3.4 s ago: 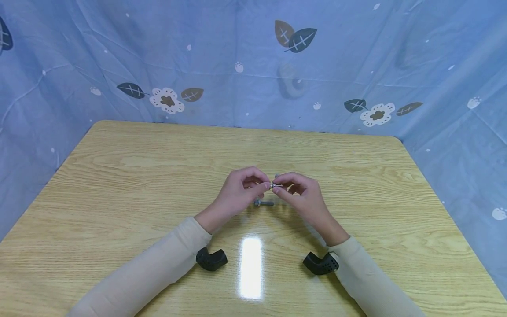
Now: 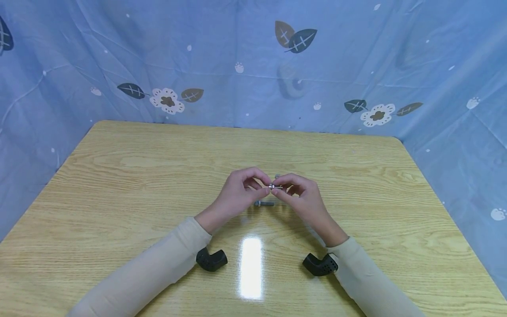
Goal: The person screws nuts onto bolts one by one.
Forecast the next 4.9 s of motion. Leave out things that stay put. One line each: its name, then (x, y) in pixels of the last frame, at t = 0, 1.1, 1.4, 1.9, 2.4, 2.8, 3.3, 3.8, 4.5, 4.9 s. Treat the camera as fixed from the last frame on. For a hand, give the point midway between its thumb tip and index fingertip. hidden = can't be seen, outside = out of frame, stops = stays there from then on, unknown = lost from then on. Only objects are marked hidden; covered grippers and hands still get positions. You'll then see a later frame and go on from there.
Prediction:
short silver bolt with nut: (274, 187) (274, 189) (273, 189) (273, 188) (273, 188) (273, 187) (269, 184) (267, 187) (264, 190) (263, 192)
left hand: (272, 188) (271, 188) (272, 190) (271, 188) (271, 189) (272, 189) (265, 184) (265, 188) (260, 192) (260, 193)

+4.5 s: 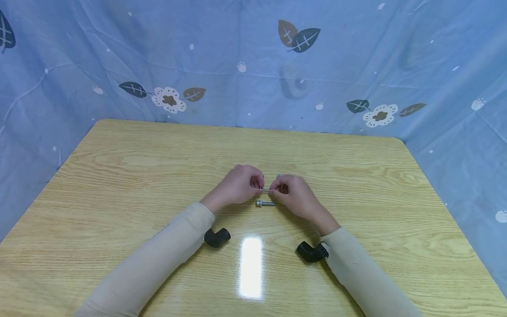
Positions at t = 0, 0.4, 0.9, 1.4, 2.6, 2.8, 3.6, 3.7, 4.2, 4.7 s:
long silver bolt: hidden hidden hidden (257, 177) (254, 176) (254, 176) (255, 175) (255, 175) (258, 170) (264, 169)
left hand: (262, 191) (262, 192) (262, 192) (254, 180) (248, 175) (249, 175) (249, 176) (250, 176) (253, 170) (259, 169)
right hand: (271, 193) (271, 194) (271, 193) (276, 185) (281, 177) (281, 177) (280, 179) (280, 179) (282, 173) (280, 171)

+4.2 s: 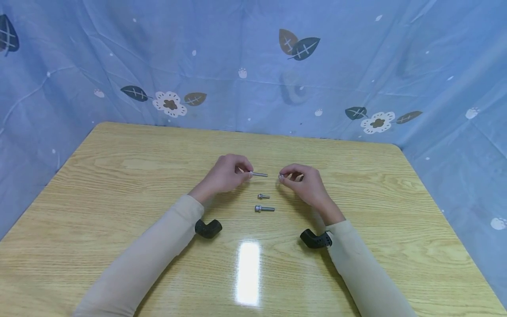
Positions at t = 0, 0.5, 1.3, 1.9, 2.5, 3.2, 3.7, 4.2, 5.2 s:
long silver bolt: (258, 174) (264, 173) (267, 172) (268, 172) stops
left hand: (253, 174) (259, 173) (261, 173) (262, 172) (263, 172) (263, 171) (264, 172) (265, 172) (263, 168)

